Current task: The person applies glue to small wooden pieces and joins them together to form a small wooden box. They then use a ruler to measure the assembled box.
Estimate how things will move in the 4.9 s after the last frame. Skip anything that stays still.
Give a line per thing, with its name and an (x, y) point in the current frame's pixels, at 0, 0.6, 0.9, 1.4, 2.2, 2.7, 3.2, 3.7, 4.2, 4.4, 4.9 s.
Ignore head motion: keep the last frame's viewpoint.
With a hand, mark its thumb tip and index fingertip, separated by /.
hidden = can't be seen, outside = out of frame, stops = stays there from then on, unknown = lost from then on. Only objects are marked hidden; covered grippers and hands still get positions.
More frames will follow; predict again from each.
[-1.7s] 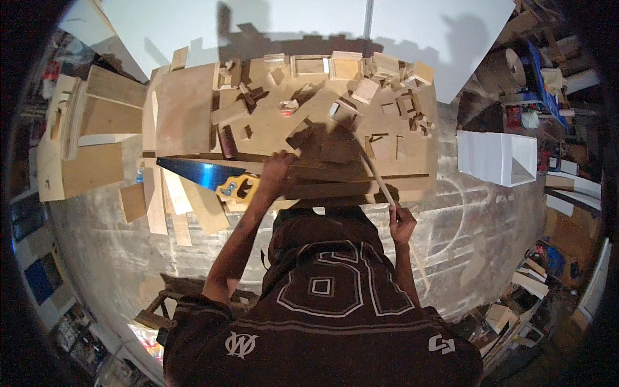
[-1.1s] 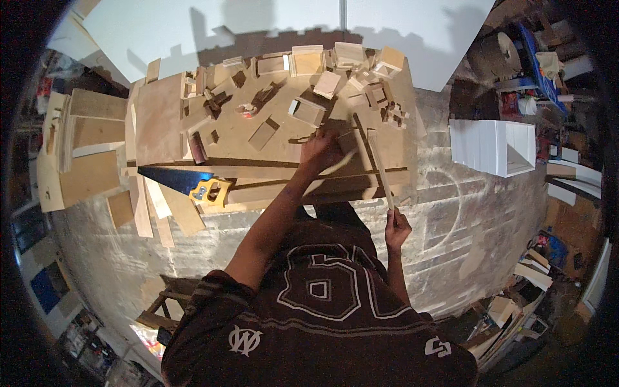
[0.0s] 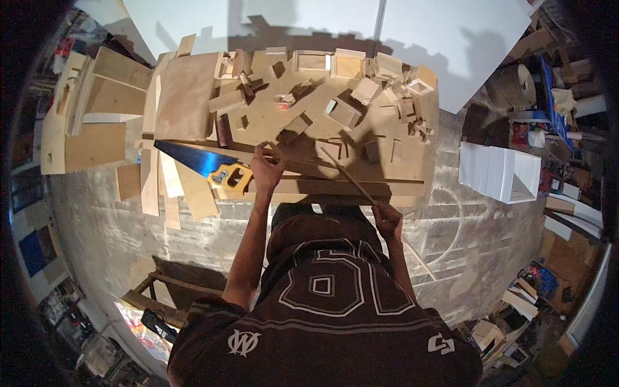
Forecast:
long thin wooden strip: (370, 200) (347, 190) (338, 190) (336, 191) (334, 190) (337, 189) (336, 190) (332, 190) stops
small pencil-like wooden stick: (268, 155) (258, 138) (259, 137) stops
left hand: (283, 156)/(269, 142) (274, 144)/(269, 139) (285, 140)/(282, 137) (286, 138)/(283, 135) (285, 135)/(281, 133) (288, 135)/(285, 137) (288, 136)/(288, 140) (286, 134)/(285, 139) stops
right hand: (374, 208)/(376, 204) (345, 196)/(348, 190) (342, 196)/(344, 193) (340, 195)/(342, 194) (337, 193)/(339, 189) (339, 192)/(342, 187) (339, 194)/(341, 190) (335, 194)/(337, 191) (330, 198)/(333, 194) stops

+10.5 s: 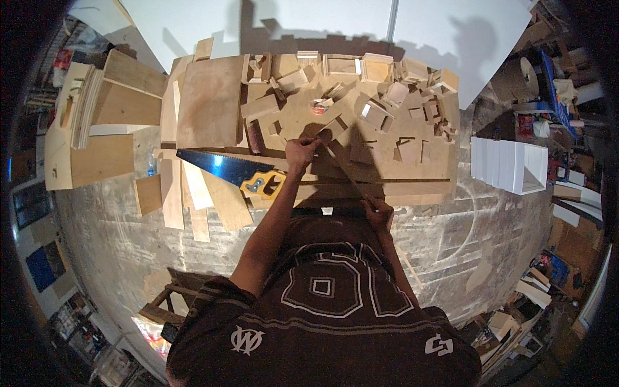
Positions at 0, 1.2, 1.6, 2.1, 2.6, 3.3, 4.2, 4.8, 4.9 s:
left hand: (319, 140)/(316, 142) (318, 139)/(314, 140) (319, 139)/(314, 140) (319, 139)/(315, 145) (319, 139)/(313, 144) (320, 140)/(314, 145) (321, 140)/(315, 145) (328, 151)/(330, 150) (321, 149)/(326, 149)
right hand: (363, 202)/(368, 194) (357, 204)/(363, 196) (355, 204)/(361, 196) (356, 204)/(361, 197) (353, 204)/(359, 198) (355, 204)/(359, 198) (356, 203)/(359, 200) (370, 215)/(371, 212) (372, 212)/(372, 209)

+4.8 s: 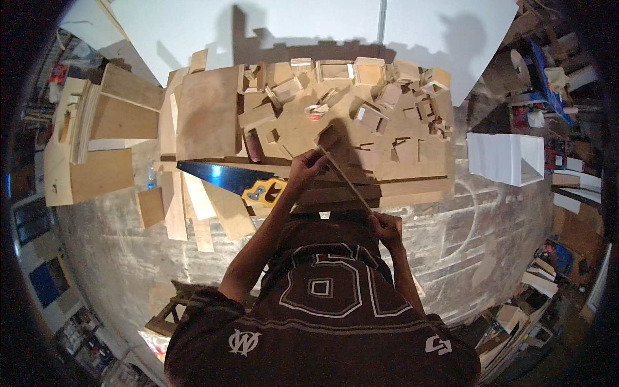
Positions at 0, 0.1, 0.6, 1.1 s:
long thin wooden strip: (362, 199) (363, 198) (283, 154) (128, 279)
small pencil-like wooden stick: (289, 153) (290, 154) (54, 65) hidden
left hand: (327, 156)/(328, 155) (320, 154)/(325, 154) (82, 105)/(106, 75) unknown
right hand: (371, 217)/(372, 213) (373, 214)/(373, 211) (365, 192)/(358, 175) (299, 199)/(290, 183)

